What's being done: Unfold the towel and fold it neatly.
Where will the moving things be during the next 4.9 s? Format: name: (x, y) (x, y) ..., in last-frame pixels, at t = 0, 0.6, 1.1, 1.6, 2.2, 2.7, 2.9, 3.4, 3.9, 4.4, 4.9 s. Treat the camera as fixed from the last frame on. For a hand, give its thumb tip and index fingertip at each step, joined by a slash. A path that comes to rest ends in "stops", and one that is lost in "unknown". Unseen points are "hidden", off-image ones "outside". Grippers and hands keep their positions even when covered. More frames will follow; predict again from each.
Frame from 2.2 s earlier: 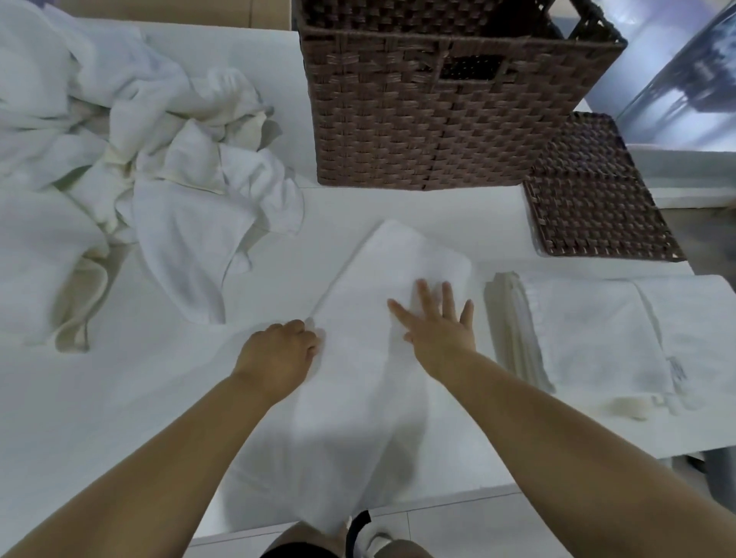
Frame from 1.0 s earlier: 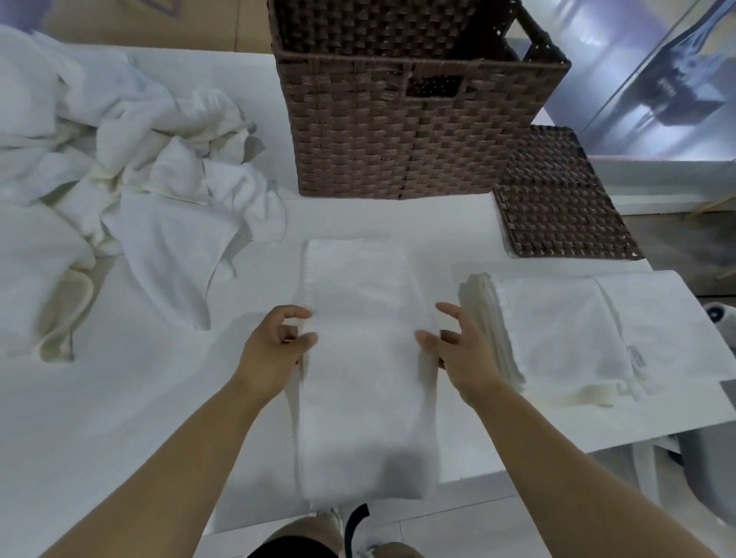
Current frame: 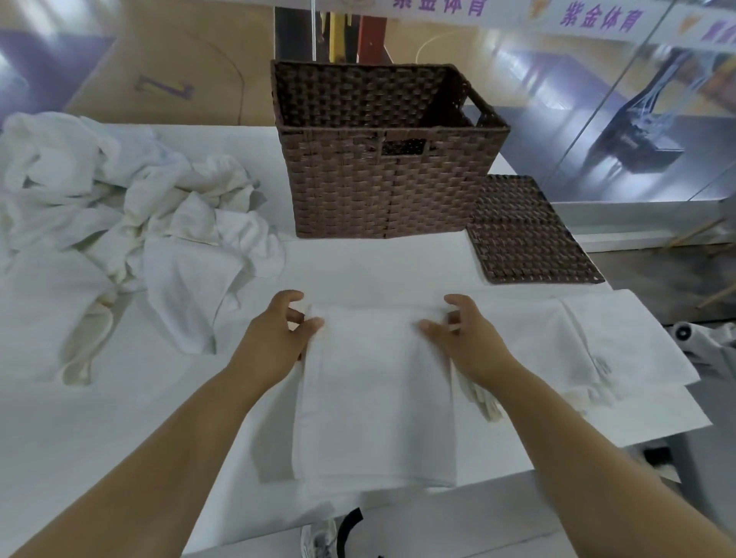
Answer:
white folded towel: (375, 394) (361, 411) (377, 368) (526, 333) (605, 350) (609, 331) stops
white hand towel: (198, 274) (198, 274) (198, 274) (198, 274) (198, 274) (198, 274) (198, 274) (198, 274) (198, 274) (263, 341) (335, 361)
left hand: (320, 314)/(304, 296) (336, 408)/(303, 391) (354, 368)/(334, 358) (531, 321)/(526, 295) (612, 346)/(599, 316) (571, 305)/(555, 293) (486, 315)/(472, 306) (262, 334)/(255, 325) (174, 288)/(165, 265) (195, 311)/(200, 317) (242, 344)/(253, 329)
right hand: (418, 321)/(441, 297) (395, 416)/(419, 388) (426, 366)/(439, 338) (597, 322)/(600, 287) (675, 346)/(671, 317) (622, 307)/(609, 285) (551, 313)/(538, 288) (345, 311)/(341, 296) (248, 270)/(252, 248) (257, 295)/(250, 278) (387, 361)/(375, 355)

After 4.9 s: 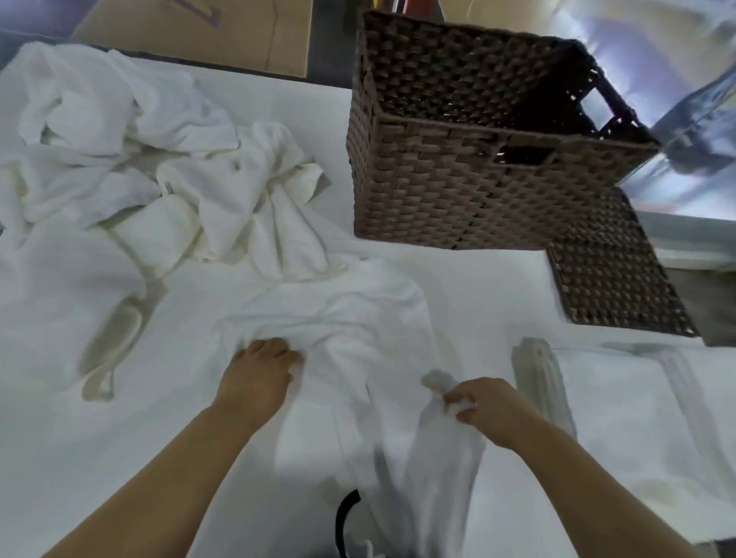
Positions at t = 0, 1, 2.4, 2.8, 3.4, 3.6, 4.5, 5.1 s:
white hand towel: (374, 374) (358, 388) (361, 393) (373, 369) (413, 460) (405, 499) (365, 444) (361, 373)
left hand: (291, 370)/(302, 350) (252, 362)/(242, 364) (127, 367)/(127, 401) outside outside outside (266, 410)/(261, 395) (300, 382)/(295, 334)
right hand: (457, 416)/(442, 403) (427, 394)/(449, 395) (545, 326)/(542, 341) (687, 273)/(676, 290) outside outside (485, 403)/(480, 394) (436, 405)/(443, 343)

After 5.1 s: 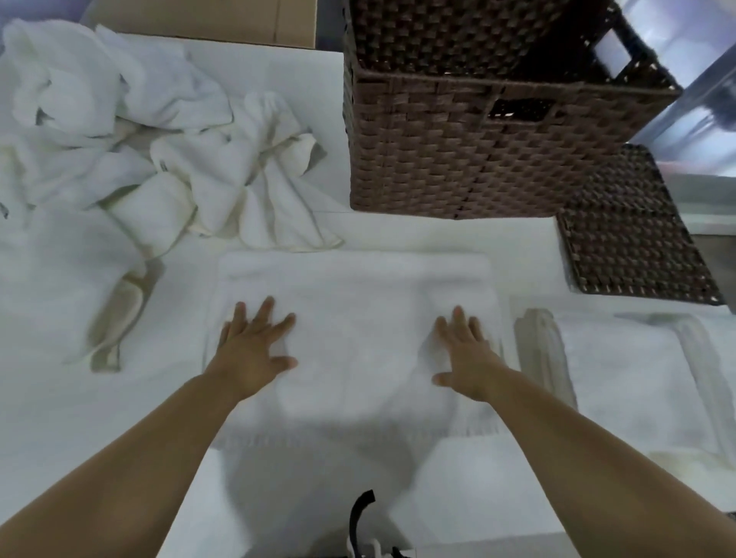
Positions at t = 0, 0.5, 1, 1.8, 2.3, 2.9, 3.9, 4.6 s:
white hand towel: (359, 345) (359, 345) (359, 345) (352, 339) (353, 322) (357, 341) (355, 337) (383, 475)
left hand: (296, 353)/(291, 308) (319, 429)/(309, 403) (295, 436)/(297, 437) (273, 414)/(291, 417) (256, 370)/(279, 368) (287, 433)/(283, 431) (261, 443)/(264, 429) (153, 514)/(150, 515)
right hand: (432, 375)/(440, 314) (418, 406)/(426, 378) (405, 441)/(420, 399) (486, 409)/(465, 414) (501, 360)/(483, 358) (446, 438)/(458, 404) (471, 388)/(468, 385) (604, 504)/(631, 509)

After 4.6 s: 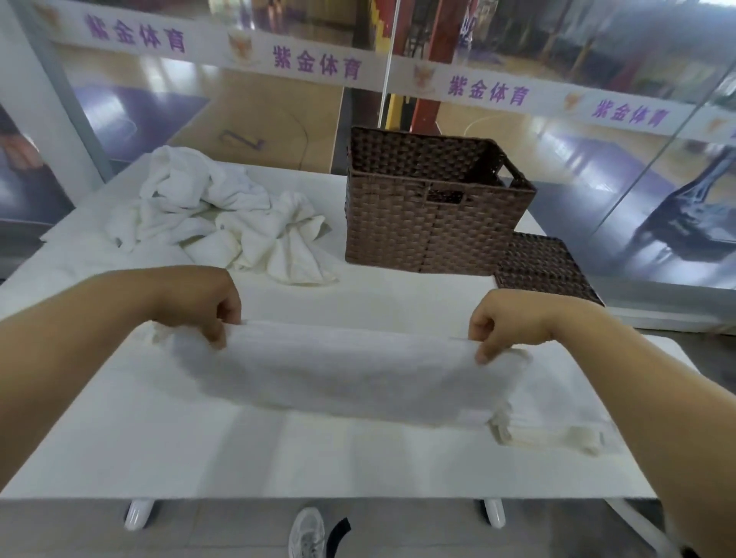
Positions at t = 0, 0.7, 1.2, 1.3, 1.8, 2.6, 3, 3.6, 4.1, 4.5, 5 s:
white hand towel: (351, 370) (359, 275) (343, 427) (343, 424) (344, 418) (337, 414) (340, 417) (356, 385) (367, 393) (379, 395) (394, 370)
left hand: (221, 349)/(224, 341) (234, 271)/(231, 266) (230, 462)/(250, 449) (234, 441)/(253, 431) (272, 383)/(275, 381) (282, 361)/(276, 359) (306, 395)/(327, 381) (327, 350)/(334, 357) (349, 348)/(333, 346) (359, 353)/(345, 357) (389, 345)/(379, 312)
right hand: (473, 363)/(481, 355) (485, 289)/(478, 285) (459, 461)/(444, 451) (455, 435)/(442, 428) (434, 385)/(431, 390) (430, 366)/(426, 362) (387, 396)/(393, 393) (392, 337)/(381, 312) (395, 366)/(409, 369) (407, 365)/(418, 370) (427, 360)/(431, 319)

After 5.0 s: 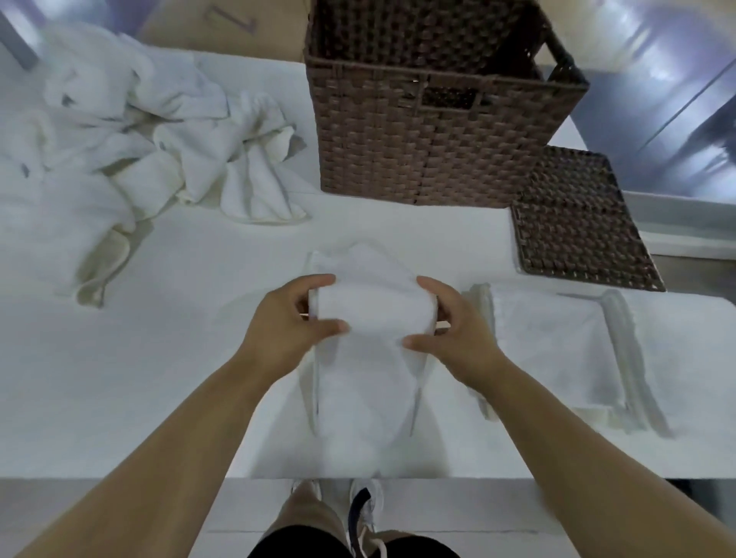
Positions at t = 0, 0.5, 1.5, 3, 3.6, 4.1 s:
white hand towel: (370, 334) (400, 313) (439, 327) stops
large cream-white towel: (63, 230) (63, 230) (63, 230) (63, 230) (63, 230) (69, 292)
left hand: (350, 324)/(338, 279) (373, 301)/(364, 282) (368, 377)/(367, 341) (104, 320)/(108, 319) (58, 269)/(76, 270) (18, 307)/(23, 320)
right hand: (400, 341)/(411, 285) (439, 309)/(453, 279) (427, 394)/(427, 347) (221, 295)/(231, 277) (141, 239)/(155, 226) (77, 267)/(78, 243)

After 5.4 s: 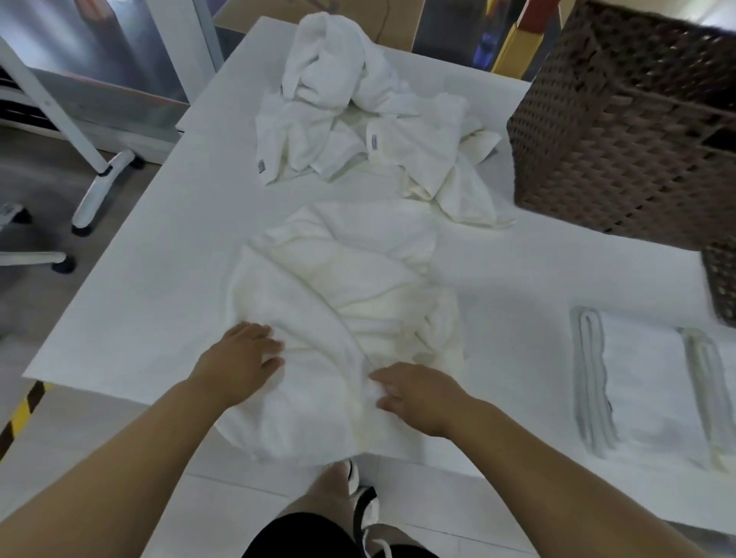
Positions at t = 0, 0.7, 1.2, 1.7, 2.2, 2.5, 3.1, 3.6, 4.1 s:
large cream-white towel: (339, 328) (341, 333) (375, 336) (380, 343) (419, 350) (425, 359) (423, 359) (442, 332) (440, 330)
left hand: (285, 352)/(287, 336) (258, 307)/(232, 269) (303, 291)/(307, 248) (334, 301)/(337, 288) (372, 304)/(355, 298) (385, 308)/(373, 308) (347, 248)/(345, 253) (327, 225)/(317, 215) (294, 205)/(277, 252)
right hand: (374, 395)/(369, 369) (364, 343)/(379, 339) (480, 332)/(475, 311) (407, 355)/(422, 336) (474, 367)/(494, 338) (504, 389)/(524, 376) (549, 324)/(549, 318) (675, 248)/(669, 230) outside

